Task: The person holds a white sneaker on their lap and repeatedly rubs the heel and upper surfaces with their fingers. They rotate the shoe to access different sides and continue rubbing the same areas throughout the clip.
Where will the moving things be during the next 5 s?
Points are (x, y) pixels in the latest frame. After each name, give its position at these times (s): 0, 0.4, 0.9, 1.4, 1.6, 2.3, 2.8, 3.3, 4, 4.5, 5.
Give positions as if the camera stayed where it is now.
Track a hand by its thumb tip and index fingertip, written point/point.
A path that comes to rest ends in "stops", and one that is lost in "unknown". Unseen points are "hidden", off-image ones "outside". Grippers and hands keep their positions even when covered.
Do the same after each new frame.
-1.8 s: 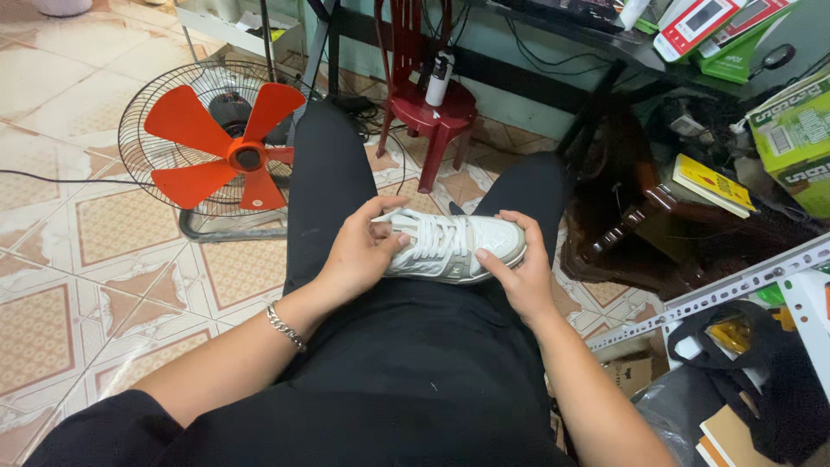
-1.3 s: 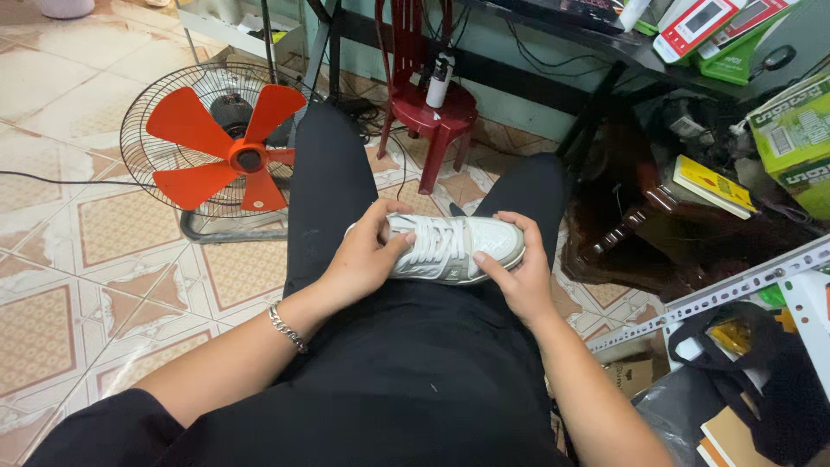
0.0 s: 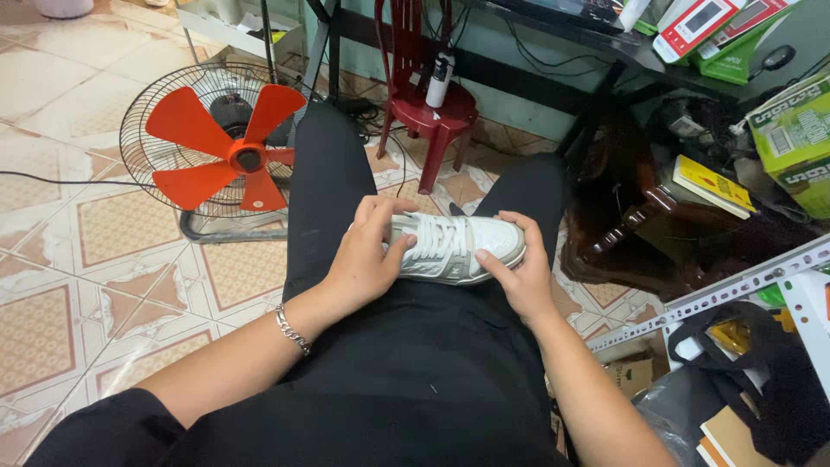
left hand: (410, 241)/(415, 211) (411, 242)/(403, 206) (409, 240)/(418, 212) (411, 242)/(399, 204) (413, 243)/(416, 212) (412, 244)/(419, 216) (414, 240)/(413, 213) (413, 243)/(417, 220) (411, 243)/(411, 216) (414, 242)/(423, 222) (416, 245)/(434, 233)

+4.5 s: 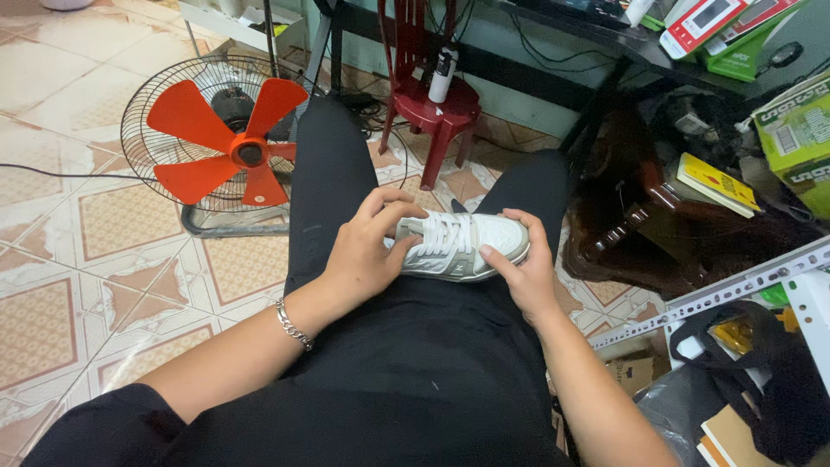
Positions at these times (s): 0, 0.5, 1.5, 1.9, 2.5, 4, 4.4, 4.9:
white and gray sneaker: (442, 244) (442, 244) (442, 243) (442, 245) (439, 252) (415, 185) (433, 217) (432, 237)
left hand: (416, 238)/(425, 218) (418, 241)/(437, 229) (415, 235)/(416, 208) (418, 235)/(411, 196) (429, 273)/(428, 218) (372, 191)/(421, 172) (364, 221)/(440, 213) (380, 229)/(450, 231)
right hand: (483, 248)/(510, 214) (483, 248)/(508, 215) (482, 247)/(508, 214) (505, 236)/(507, 222) (491, 240)/(502, 225) (471, 277)/(445, 234) (445, 296)/(444, 254) (458, 288)/(448, 263)

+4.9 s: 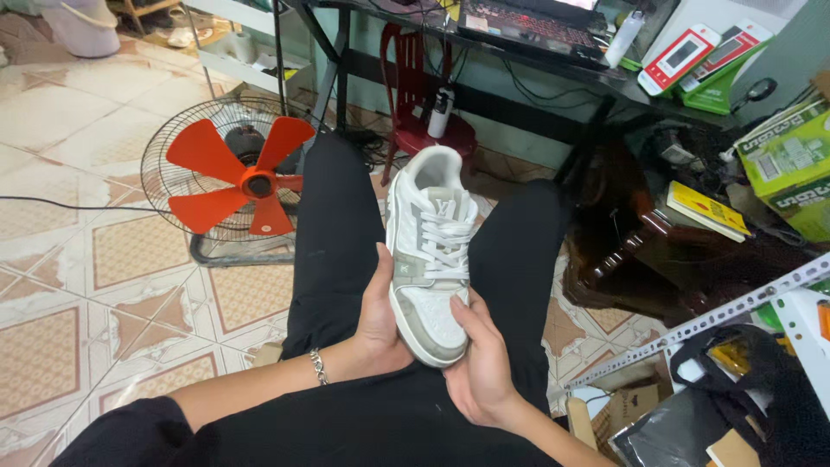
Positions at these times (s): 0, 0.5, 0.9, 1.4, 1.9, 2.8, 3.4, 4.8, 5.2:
white and gray sneaker: (432, 254) (440, 253) (453, 251) (454, 249) (457, 247) (449, 262) (454, 252) (464, 257) (460, 254)
left hand: (383, 246)/(448, 249) (449, 290)/(429, 255) (450, 300)/(420, 220) (445, 311)/(414, 224) (409, 275)/(411, 227) (456, 319)/(422, 227) (447, 295)/(404, 212) (448, 301)/(428, 222) (435, 295)/(426, 223)
right hand: (457, 301)/(448, 279) (463, 301)/(468, 261) (473, 304)/(480, 260) (465, 314)/(479, 256) (448, 329)/(476, 262) (446, 326)/(467, 269) (457, 320)/(472, 261) (472, 306)/(476, 267) (475, 305)/(477, 262)

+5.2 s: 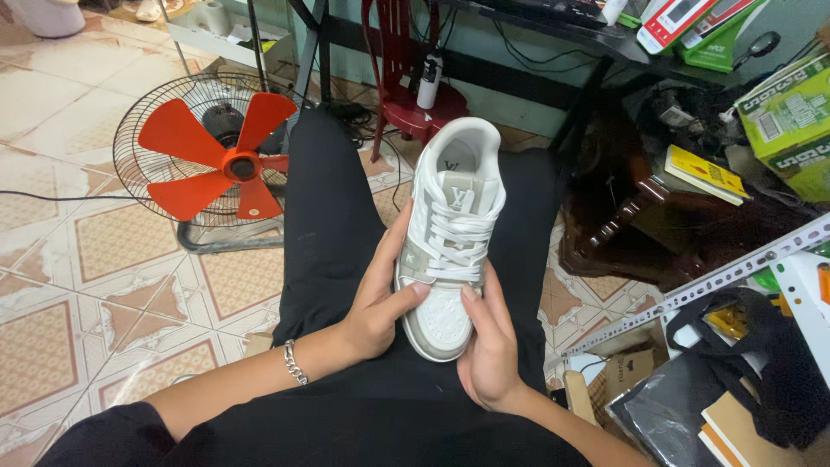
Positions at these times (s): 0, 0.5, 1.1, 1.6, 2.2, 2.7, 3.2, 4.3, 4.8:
white and gray sneaker: (451, 239) (451, 241) (443, 239) (442, 241) (440, 241) (437, 238) (429, 236) (446, 246) (453, 253)
left hand: (424, 284)/(414, 208) (433, 307)/(410, 205) (431, 294)/(405, 205) (432, 286)/(403, 203) (429, 286)/(402, 204) (422, 290)/(398, 202) (410, 280)/(393, 200) (413, 301)/(408, 210) (392, 254)/(411, 216)
right hand: (468, 291)/(469, 245) (450, 302)/(461, 248) (440, 322)/(455, 248) (431, 312)/(449, 248) (451, 302)/(455, 249) (463, 297)/(460, 251) (461, 296)/(461, 250) (466, 303)/(469, 247) (488, 284)/(471, 243)

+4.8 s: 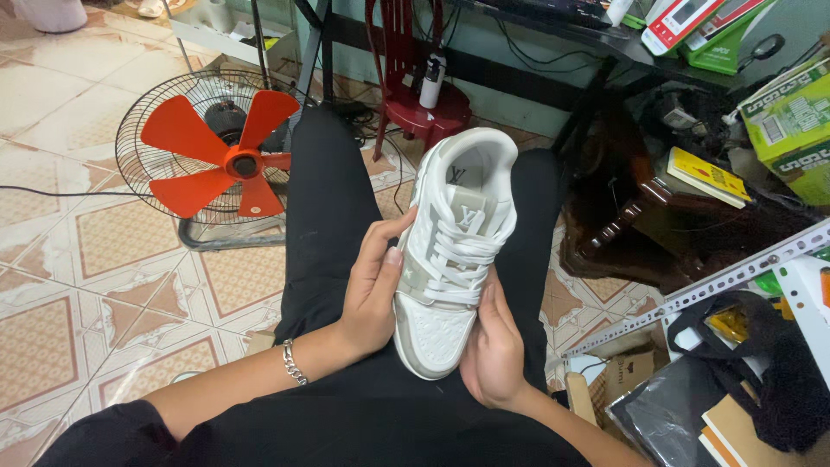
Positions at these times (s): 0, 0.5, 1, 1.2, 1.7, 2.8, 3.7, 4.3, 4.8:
left hand: (395, 253)/(414, 216) (438, 293)/(425, 225) (402, 261)/(415, 231) (397, 260)/(414, 226) (406, 274)/(414, 226) (392, 260)/(410, 230) (404, 266)/(413, 229) (410, 280)/(413, 230) (435, 303)/(414, 230)
right hand: (490, 284)/(473, 243) (503, 290)/(466, 259) (483, 295)/(475, 252) (483, 297)/(473, 250) (481, 295)/(472, 249) (491, 290)/(471, 253) (491, 288)/(469, 256) (485, 291)/(470, 254) (486, 291)/(463, 255)

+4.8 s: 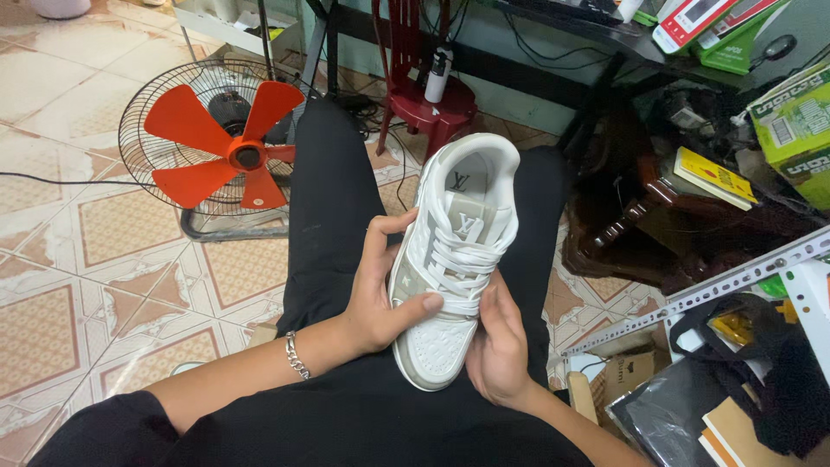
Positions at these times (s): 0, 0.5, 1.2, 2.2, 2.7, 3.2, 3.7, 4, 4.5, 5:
white and gray sneaker: (453, 259) (454, 261) (456, 259) (456, 258) (461, 261) (461, 263) (453, 262) (464, 264) (441, 277) (421, 281)
left hand: (440, 300)/(419, 225) (419, 276)/(418, 221) (408, 263)/(418, 223) (401, 257)/(416, 223) (410, 258)/(421, 221) (426, 270)/(423, 209) (404, 249)/(413, 219) (410, 263)/(424, 217) (417, 239)/(410, 200) (391, 245)/(360, 198)
right hand: (490, 289)/(467, 251) (484, 296)/(468, 253) (486, 294)/(467, 251) (493, 285)/(476, 250) (500, 285)/(471, 263) (502, 285)/(483, 245) (491, 294)/(487, 254) (494, 310)/(484, 253) (485, 300)/(447, 275) (475, 302)/(441, 258)

